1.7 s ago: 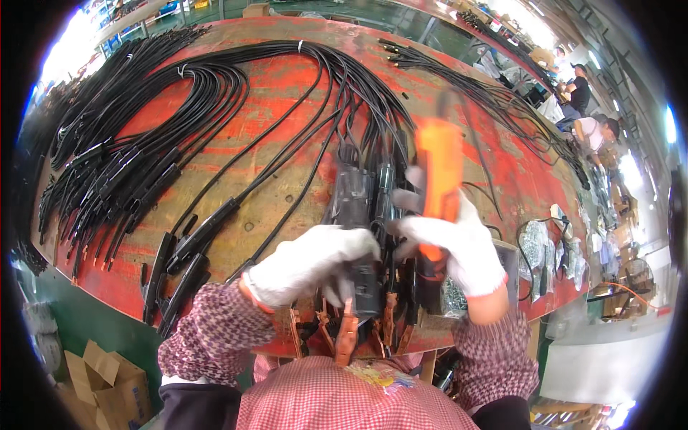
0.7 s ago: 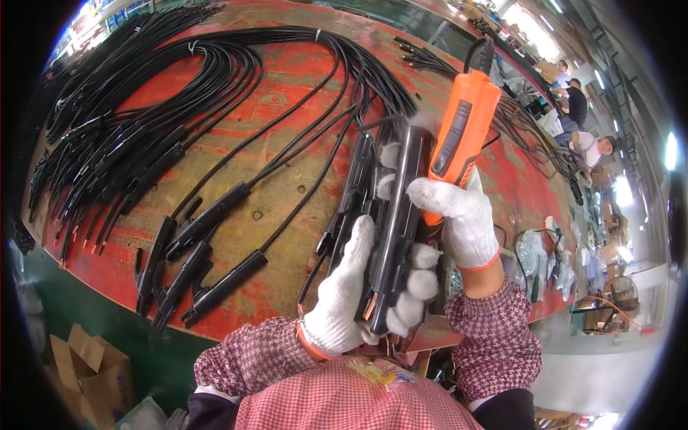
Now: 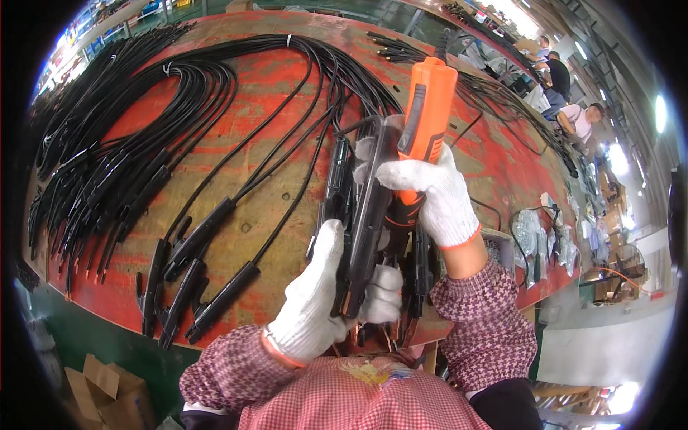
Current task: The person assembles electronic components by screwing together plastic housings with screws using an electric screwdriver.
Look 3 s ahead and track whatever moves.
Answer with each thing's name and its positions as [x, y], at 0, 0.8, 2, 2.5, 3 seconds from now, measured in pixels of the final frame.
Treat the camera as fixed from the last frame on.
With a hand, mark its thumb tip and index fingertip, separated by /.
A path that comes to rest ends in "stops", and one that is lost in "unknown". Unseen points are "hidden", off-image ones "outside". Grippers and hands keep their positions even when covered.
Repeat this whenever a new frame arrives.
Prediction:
orange electric screwdriver: [421, 140] [533, 188] [570, 284] [567, 285] [570, 296]
black electrode holder with cable: [368, 220] [343, 191] [448, 228] stops
left hand: [327, 216]/[384, 240] [355, 276]/[348, 272] [470, 279]/[466, 287] stops
right hand: [394, 170]/[387, 126] [522, 179]/[513, 167] [601, 281]/[587, 272] [601, 290]/[582, 278] [598, 315]/[586, 288]

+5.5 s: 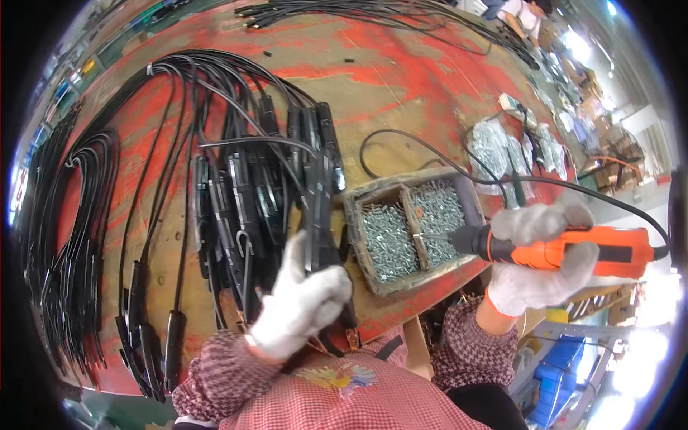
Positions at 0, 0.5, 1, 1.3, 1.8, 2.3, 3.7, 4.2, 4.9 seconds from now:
orange electric screwdriver: [559, 249] [529, 260] [488, 260] [486, 287] [448, 275] [479, 197] [454, 154] [370, 147] [378, 111]
left hand: [340, 285]/[318, 232] [350, 282]/[335, 242] [351, 278]/[336, 243] [353, 277]/[337, 241] [351, 278]/[340, 242] [352, 270]/[343, 244] [345, 270]/[333, 250] [346, 264]/[338, 251] [344, 267]/[337, 261]
right hand: [586, 244]/[561, 218] [615, 279]/[559, 257] [594, 313]/[533, 181] [572, 353]/[511, 237] [516, 359]/[466, 196] [477, 241]/[398, 161] [360, 221]/[394, 122] [315, 279]/[308, 142] [267, 188]/[347, 121]

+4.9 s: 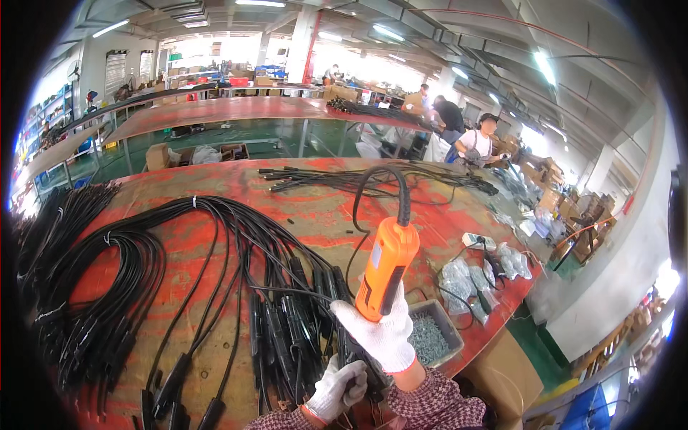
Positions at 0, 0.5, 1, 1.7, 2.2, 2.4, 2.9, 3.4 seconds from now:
orange electric screwdriver: [384, 274] [378, 294] [385, 295] [381, 274] [371, 292] [394, 274] [391, 292] [482, 270]
black electrode holder with cable: [344, 342] [344, 341] [340, 346] hidden hidden hidden [346, 340] [329, 359]
left hand: [362, 366]/[356, 365] [362, 367]/[354, 363] [362, 367]/[356, 362] [357, 365]/[353, 370] [357, 371]/[353, 368] [365, 370]/[356, 364] [369, 367]/[356, 355] [359, 385]/[351, 370]
right hand: [333, 310]/[369, 280] [389, 322]/[367, 265] [373, 331]/[367, 265] [377, 289]/[389, 238] [340, 312]/[378, 254] [354, 284]/[399, 244] [406, 287]/[372, 279] [515, 230]/[498, 235]

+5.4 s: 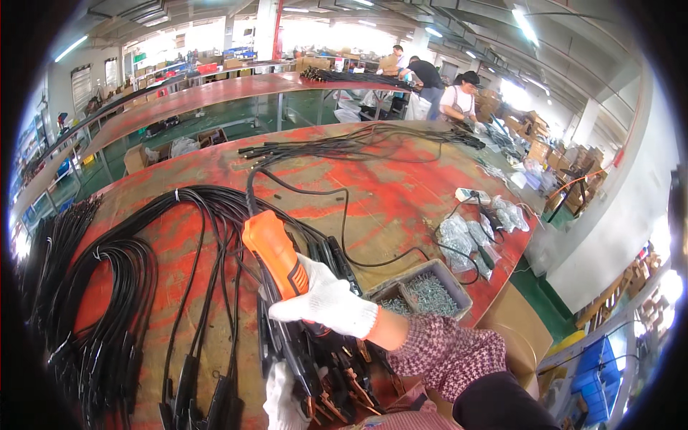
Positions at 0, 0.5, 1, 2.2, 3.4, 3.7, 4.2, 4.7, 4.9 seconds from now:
orange electric screwdriver: [282, 263] [318, 245] [328, 255] [470, 265] [477, 282] [479, 282] [476, 283] [461, 274] [462, 260]
black electrode holder with cable: [292, 344] [302, 310] [306, 320] [361, 298] [369, 293] [370, 293] [372, 296] stops
left hand: [285, 371]/[297, 361] [282, 356]/[332, 366] [271, 336]/[324, 326] [385, 331]/[383, 331] [399, 324]/[397, 329] [394, 325]/[397, 332] [400, 329]/[397, 329] [398, 331]/[393, 329] [394, 332]/[389, 336]
right hand: [275, 305]/[278, 266] [297, 282]/[294, 240] [305, 294]/[298, 244] [452, 259]/[472, 234] [533, 269]/[489, 228] [530, 266]/[488, 238] [531, 282]/[484, 239] [480, 266]/[440, 247] [470, 258]/[434, 242]

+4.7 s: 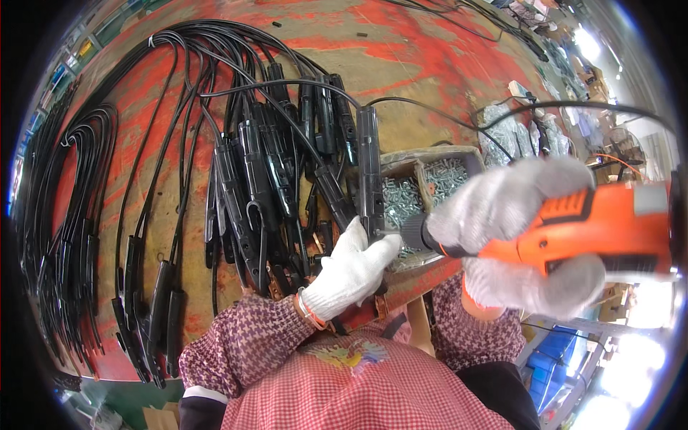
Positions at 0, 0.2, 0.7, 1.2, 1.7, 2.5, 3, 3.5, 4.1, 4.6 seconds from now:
orange electric screwdriver: [554, 231] [548, 193] [552, 216] [537, 203] [566, 228] [548, 229] [551, 188] [580, 212] [579, 273] [577, 237]
black electrode holder with cable: [370, 181] [368, 183] [292, 97] [372, 169] [372, 183] [370, 183] [372, 182] [185, 283] [149, 315] [149, 315]
left hand: [397, 241]/[391, 232] [389, 240]/[382, 240] [233, 147]/[274, 159] [378, 224]/[369, 195] [394, 237]/[368, 202] [394, 235]/[367, 201] [394, 227]/[376, 199] [208, 312]/[193, 291] [275, 197]/[264, 186] [381, 217]/[356, 164]
right hand: [591, 239]/[533, 151] [564, 199]/[507, 131] [555, 208]/[552, 181] [522, 190]/[531, 171] [617, 244]/[589, 182] [605, 248]/[556, 213] [592, 190]/[532, 159] [646, 220]/[610, 169] [637, 293]/[600, 223] [608, 225]/[577, 197]

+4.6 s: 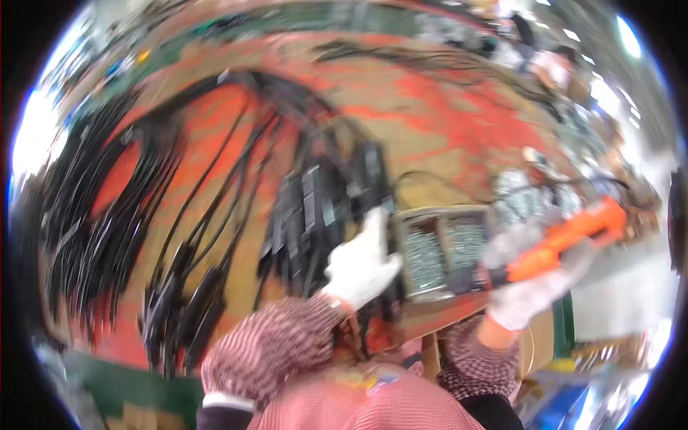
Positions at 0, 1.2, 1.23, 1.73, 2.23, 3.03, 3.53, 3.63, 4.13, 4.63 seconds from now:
orange electric screwdriver: [543, 253] [393, 153] [380, 152] [405, 181] [405, 184] [408, 183] [416, 193] [415, 192] [422, 189] [415, 238]
black electrode holder with cable: hidden [355, 227] [346, 230] [363, 240] [361, 247] [367, 241] [365, 246] [363, 250] [368, 244] [365, 251]
left hand: [387, 258]/[369, 216] [285, 241]/[350, 261] [288, 242]/[358, 267] [307, 241]/[362, 266] [311, 243]/[364, 275] [313, 244]/[362, 267] [310, 246]/[354, 281] [308, 244]/[348, 279] [321, 243]/[368, 280] [324, 252]/[371, 293]
right hand: [572, 237]/[537, 220] [333, 203]/[341, 145] [335, 205]/[340, 143] [357, 211]/[369, 171] [360, 233]/[368, 165] [380, 200]/[378, 181] [383, 211]/[375, 199] [394, 210]/[381, 200] [370, 207]/[389, 174] [418, 202]/[426, 189]

